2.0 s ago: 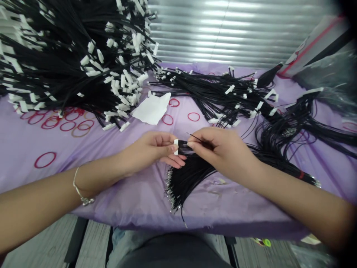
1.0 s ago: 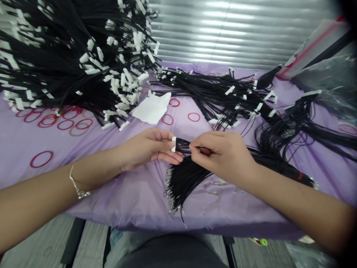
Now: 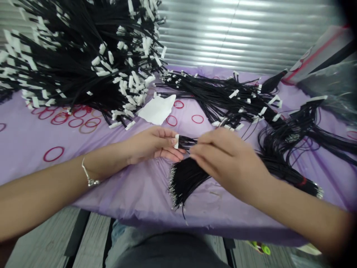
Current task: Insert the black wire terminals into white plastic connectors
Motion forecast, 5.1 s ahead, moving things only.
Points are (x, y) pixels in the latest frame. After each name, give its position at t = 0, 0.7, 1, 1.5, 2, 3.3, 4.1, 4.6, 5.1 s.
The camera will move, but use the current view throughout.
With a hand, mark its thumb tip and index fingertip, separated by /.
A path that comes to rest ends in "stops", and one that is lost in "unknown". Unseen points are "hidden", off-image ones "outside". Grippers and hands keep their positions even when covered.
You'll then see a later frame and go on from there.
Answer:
right hand: (192, 157)/(190, 154) (192, 157)/(190, 161) (192, 150)/(194, 155) (194, 148)/(195, 154) (194, 150)/(195, 153) (191, 152)/(186, 152) (185, 160)/(183, 165) (187, 151)/(183, 156) (195, 149)/(197, 156)

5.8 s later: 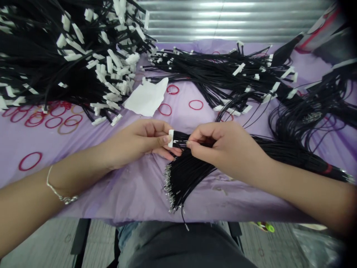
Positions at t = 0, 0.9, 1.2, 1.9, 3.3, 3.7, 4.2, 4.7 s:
white connector with black wires: (171, 138) (170, 136) (166, 133) (169, 139) (170, 139) (168, 138) (170, 139) (170, 141)
left hand: (177, 141)/(179, 144) (175, 137)/(180, 142) (172, 133)/(176, 139) (176, 141)/(177, 142) (174, 141)/(178, 143) (174, 140)/(177, 142) (175, 142)/(178, 145) (178, 144)/(183, 146)
right hand: (191, 146)/(193, 154) (189, 152)/(188, 149) (183, 162)/(183, 167) (195, 147)/(201, 154) (188, 149)/(187, 155) (189, 146)/(189, 153) (184, 150)/(187, 158) (180, 147)/(183, 154)

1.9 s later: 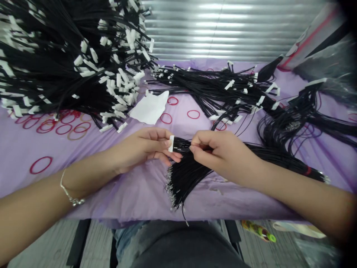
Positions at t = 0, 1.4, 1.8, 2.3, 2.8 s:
right hand: (194, 151)/(199, 158) (187, 153)/(186, 158) (189, 150)/(188, 156) (184, 153)/(187, 160) (180, 151)/(183, 157)

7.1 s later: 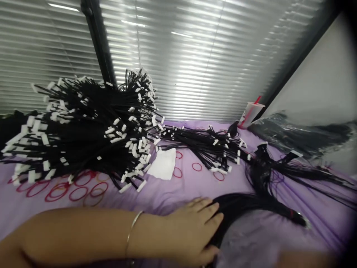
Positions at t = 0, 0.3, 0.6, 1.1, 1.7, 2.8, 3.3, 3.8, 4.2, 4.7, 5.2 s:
white connector with a few black wires: hidden hidden hidden (172, 107) (176, 168) (181, 171) (181, 177) (185, 197) (188, 201) stops
left hand: (225, 258)/(224, 217) (227, 241)/(229, 214) unknown

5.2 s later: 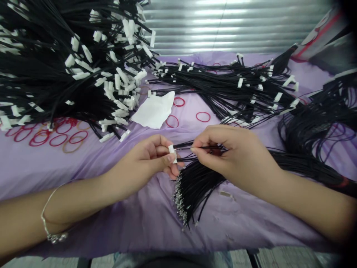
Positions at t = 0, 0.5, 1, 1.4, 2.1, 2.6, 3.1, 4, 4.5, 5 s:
white connector with a few black wires: (173, 153) (174, 155) (175, 158) (177, 161) (174, 146) (174, 141) (174, 145) (174, 146) (176, 149) (176, 149)
left hand: (181, 156)/(174, 152) (184, 161)/(174, 154) (182, 162)/(174, 157) (187, 168)/(176, 163) (177, 150)/(175, 146) (175, 144)/(175, 140) (176, 147)/(176, 142) (177, 149)/(176, 145) (179, 152)/(177, 148) (179, 153)/(176, 149)
right hand: (199, 149)/(198, 155) (194, 151)/(194, 158) (193, 155)/(194, 162) (190, 156)/(190, 163) (195, 166)/(193, 167) (208, 165)/(205, 172) (194, 156)/(190, 162) (200, 158)/(205, 166) (199, 148)/(201, 156) (199, 149)/(200, 157)

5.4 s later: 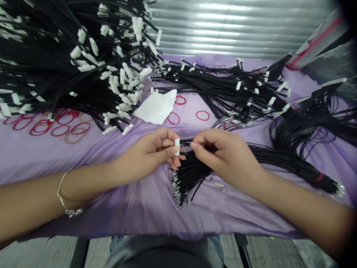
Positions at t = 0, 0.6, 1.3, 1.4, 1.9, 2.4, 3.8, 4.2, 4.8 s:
white connector with a few black wires: (177, 147) (180, 148) (201, 132) (198, 126) (176, 156) (208, 186) outside (299, 165) (201, 164)
black wire bundle with metal terminals and red band: (255, 157) (255, 157) (255, 157) (255, 157) (255, 157) (252, 168) (283, 185) (290, 131) (267, 145)
left hand: (184, 150)/(179, 146) (184, 145)/(180, 148) (178, 141)/(182, 141) (180, 162)/(183, 139) (175, 205)/(176, 148) (173, 213)/(182, 152) (174, 244)/(187, 167) (194, 226)/(213, 204) (185, 160)/(191, 148)
right hand: (195, 147)/(197, 154) (194, 146)/(193, 153) (211, 131)/(208, 133) (218, 132)/(215, 108) (235, 163)/(203, 130) (239, 166)/(225, 161) (275, 189)/(262, 183) (262, 148)/(250, 142) (232, 141)/(228, 137)

